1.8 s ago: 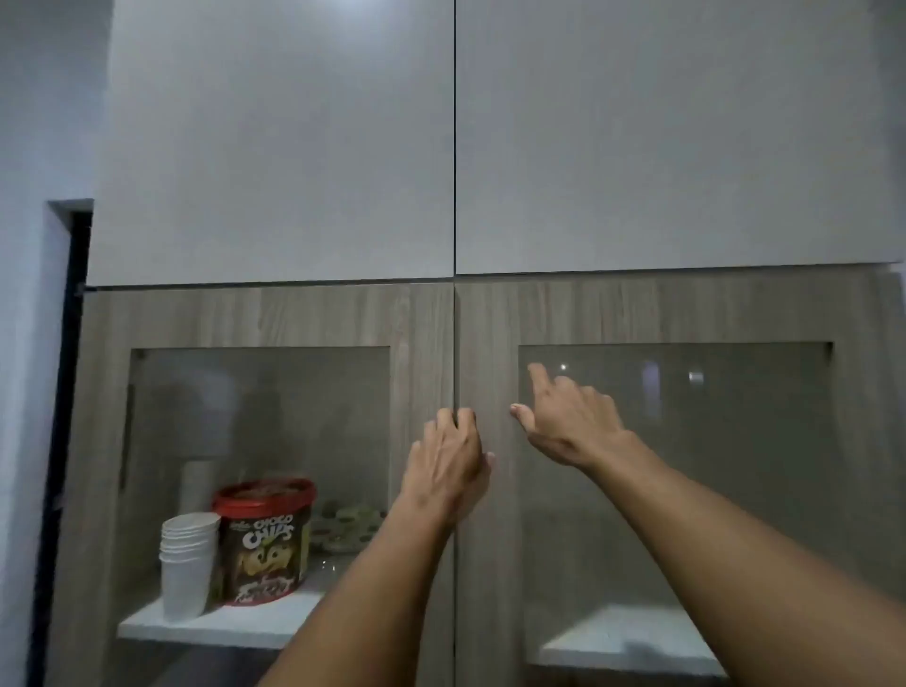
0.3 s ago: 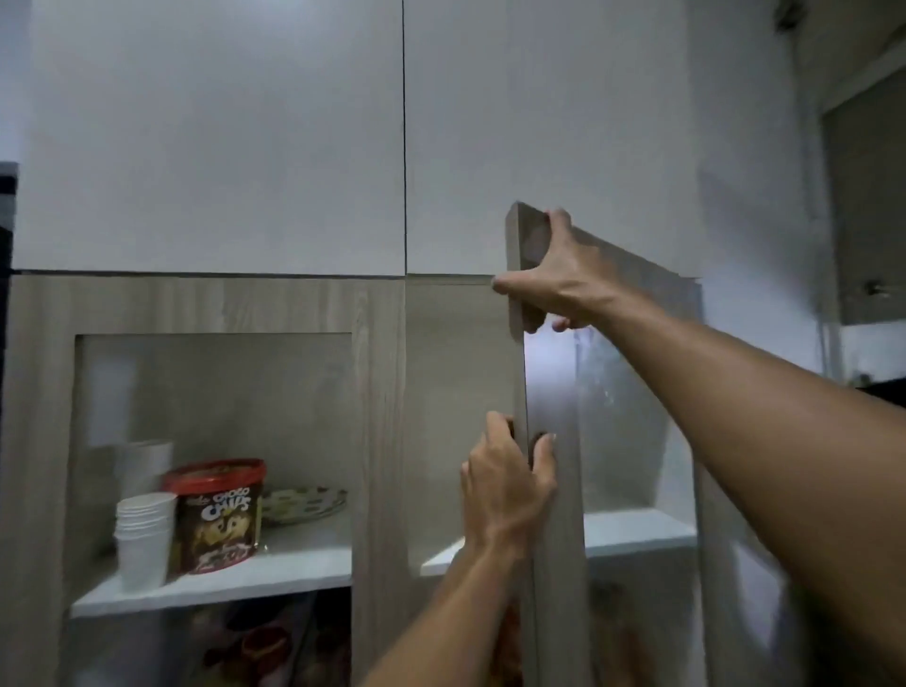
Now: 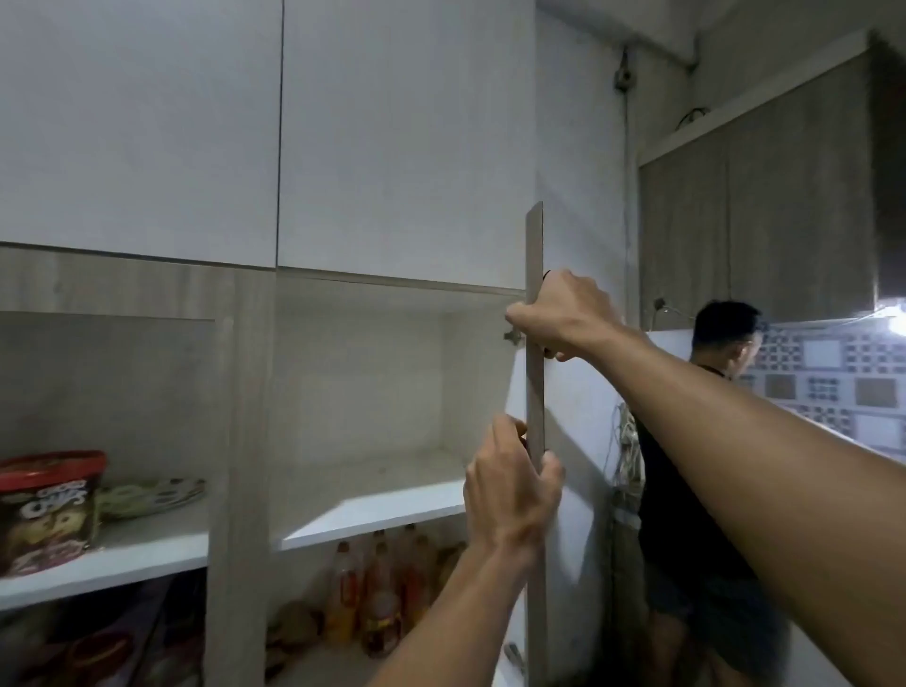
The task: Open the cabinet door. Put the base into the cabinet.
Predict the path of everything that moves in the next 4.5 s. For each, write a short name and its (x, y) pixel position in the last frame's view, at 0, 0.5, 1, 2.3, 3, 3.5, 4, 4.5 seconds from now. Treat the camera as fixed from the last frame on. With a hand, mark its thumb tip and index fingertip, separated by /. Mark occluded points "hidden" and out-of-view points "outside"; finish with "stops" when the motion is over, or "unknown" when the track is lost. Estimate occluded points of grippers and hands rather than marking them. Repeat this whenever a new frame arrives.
glass-panel cabinet door: (535, 475) (684, 494) (723, 472) hidden hidden hidden hidden hidden
round black kettle base: hidden hidden hidden outside outside outside outside (201, 585)
left hand: (552, 442)/(530, 434) (873, 485)/(785, 429) (905, 459)/(829, 416) outside outside outside outside outside/(13, 672)
right hand: (517, 315)/(533, 331) (812, 321)/(823, 332) (850, 327)/(856, 341) outside/(126, 657) outside outside outside (188, 665)/(189, 567)

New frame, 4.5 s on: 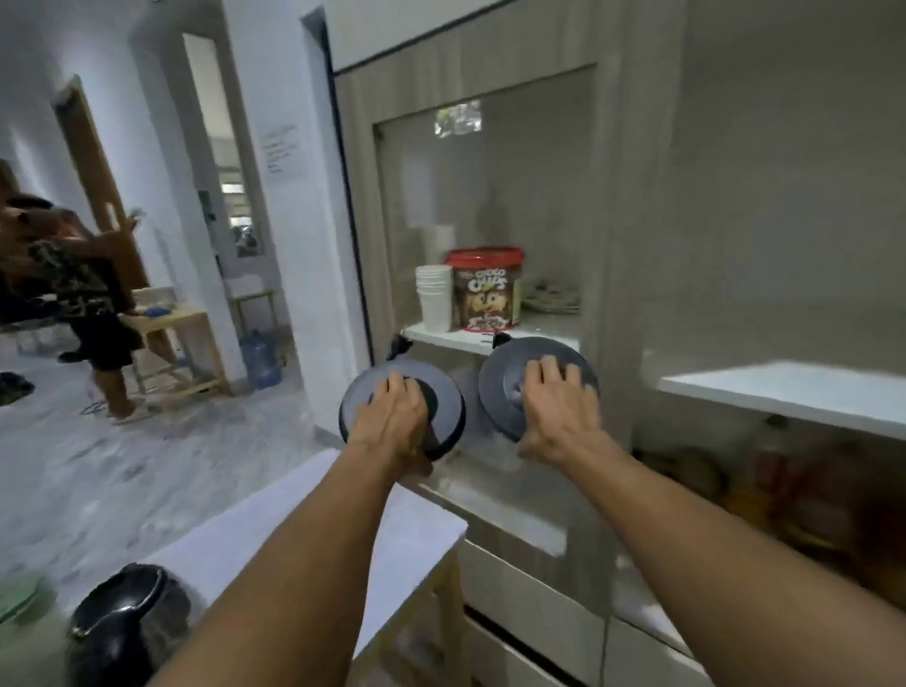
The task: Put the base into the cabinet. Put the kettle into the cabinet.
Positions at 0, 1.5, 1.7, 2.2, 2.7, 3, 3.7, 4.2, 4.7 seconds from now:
round black kettle base: (402, 411) (827, 349) (823, 350) stops
round black kettle base: (537, 387) outside outside outside stops
steel kettle with black handle: (162, 663) (162, 663) (162, 663) (162, 663) (162, 663) (162, 663) (141, 660) (154, 678) (179, 654)
left hand: (434, 471)/(409, 389) (837, 380)/(807, 346) (845, 378)/(810, 342) (858, 378)/(829, 317) (580, 456)/(531, 389) outside outside outside outside
right hand: (512, 451)/(531, 366) outside outside outside (627, 483)/(635, 433) outside/(227, 562) outside/(129, 645) outside outside

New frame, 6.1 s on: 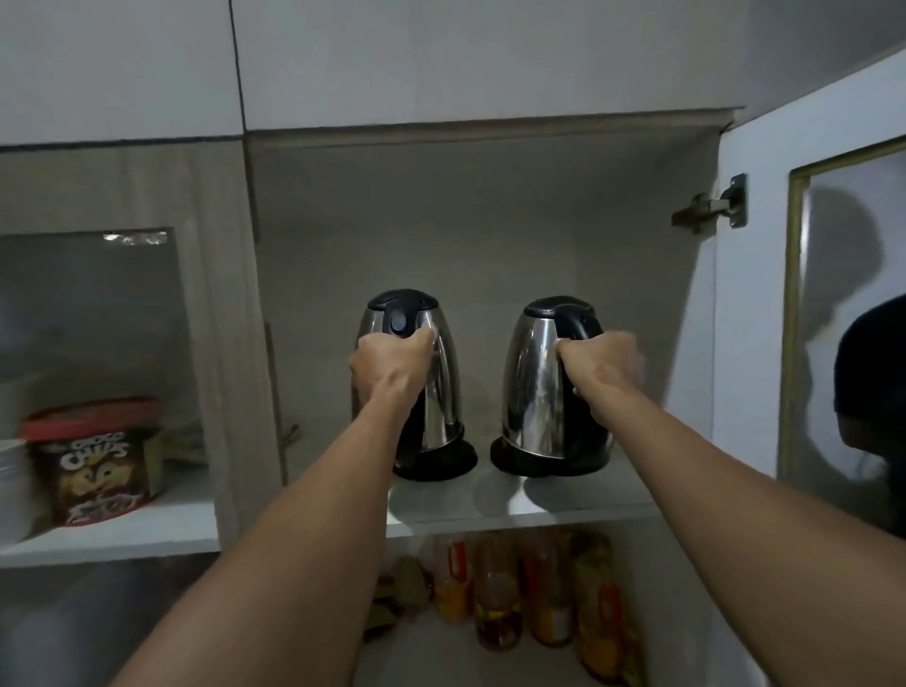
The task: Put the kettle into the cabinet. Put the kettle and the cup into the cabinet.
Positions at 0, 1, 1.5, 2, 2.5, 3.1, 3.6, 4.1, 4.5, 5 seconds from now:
round black kettle base: (432, 460) (432, 460) (432, 460) (440, 461) (455, 433) (459, 427) (452, 426) stops
round black kettle base: (545, 459) (545, 459) (545, 459) (523, 459) (514, 427) (515, 418) (524, 429) hidden hidden hidden
steel kettle with black handle: (408, 377) (430, 394) (429, 396) (429, 395) (446, 378) (452, 372) (443, 366) stops
steel kettle with black handle: (555, 382) (527, 394) (526, 396) (528, 396) (518, 377) (516, 370) stops
left hand: (423, 327)/(421, 354) (439, 361)/(439, 377) (441, 372)/(438, 385) (451, 438)/(434, 437) (457, 413)/(446, 413) (457, 421)/(436, 419) (370, 481)/(354, 476) unknown
right hand: (558, 346)/(568, 354) (526, 368)/(533, 376) (523, 370)/(532, 377) (516, 427)/(548, 434) (509, 404)/(537, 407) (512, 418)/(549, 417) (420, 459)/(441, 452) unknown

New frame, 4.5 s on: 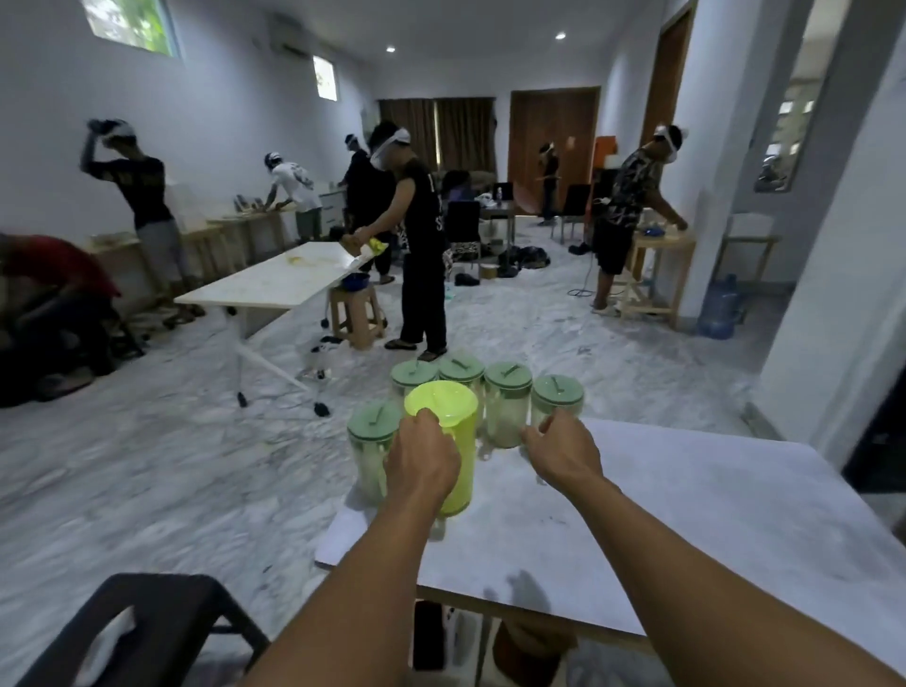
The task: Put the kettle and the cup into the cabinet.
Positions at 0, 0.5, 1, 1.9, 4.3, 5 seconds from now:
lime-yellow plastic pitcher: (444, 442) (432, 434) (452, 465) hidden hidden hidden
clear jug with green lid: (374, 450) (367, 436) (391, 423) hidden hidden hidden
left hand: (442, 432)/(434, 424) (391, 445)/(373, 455) (409, 418)/(404, 438) unknown
right hand: (524, 424)/(540, 433) (427, 426)/(459, 440) (461, 421)/(469, 446) unknown

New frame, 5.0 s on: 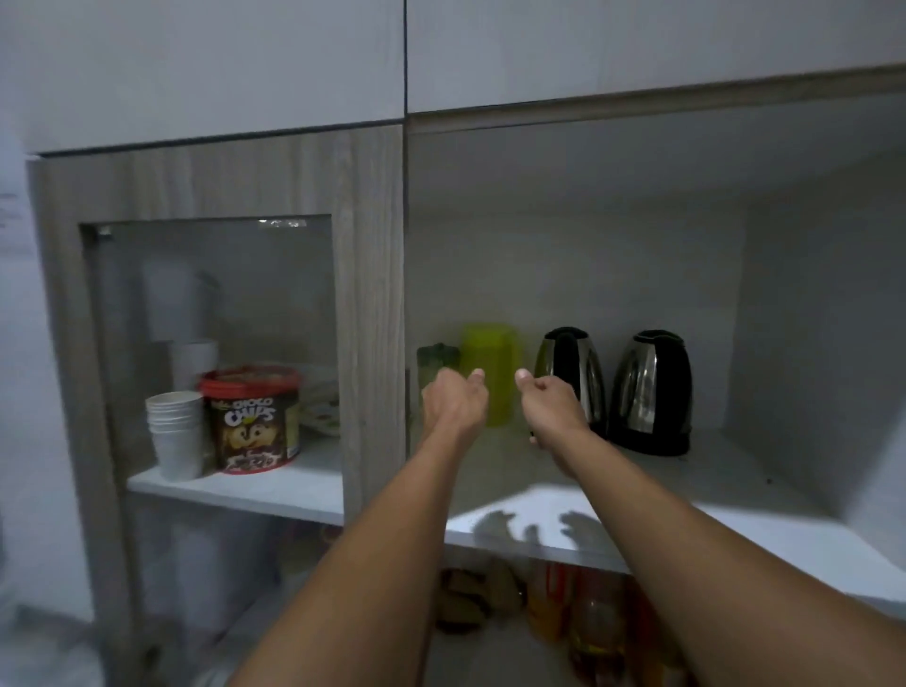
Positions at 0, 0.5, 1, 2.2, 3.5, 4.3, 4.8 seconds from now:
clear jug with green lid: hidden hidden hidden hidden hidden (627, 438) (644, 399)
clear jug with green lid: hidden hidden hidden hidden hidden (768, 471) (732, 421)
left hand: (472, 369)/(466, 395) outside unknown
right hand: (519, 368)/(515, 397) (130, 560)/(130, 611) unknown

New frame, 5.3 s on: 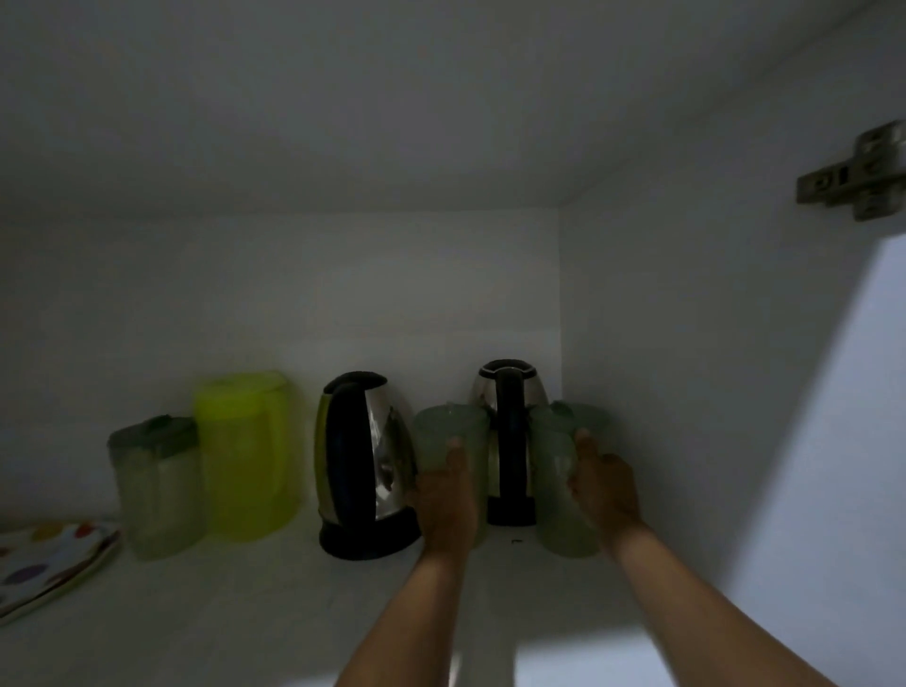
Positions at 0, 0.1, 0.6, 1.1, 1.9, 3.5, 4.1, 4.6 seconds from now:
clear jug with green lid: hidden hidden hidden hidden hidden hidden outside (127, 542)
clear jug with green lid: hidden hidden hidden hidden hidden hidden outside (241, 525)
left hand: (454, 446)/(433, 461) (440, 463)/(441, 453) (287, 600)/(296, 633) unknown
right hand: (581, 427)/(563, 472) (584, 431)/(570, 475) (567, 539)/(587, 577) unknown

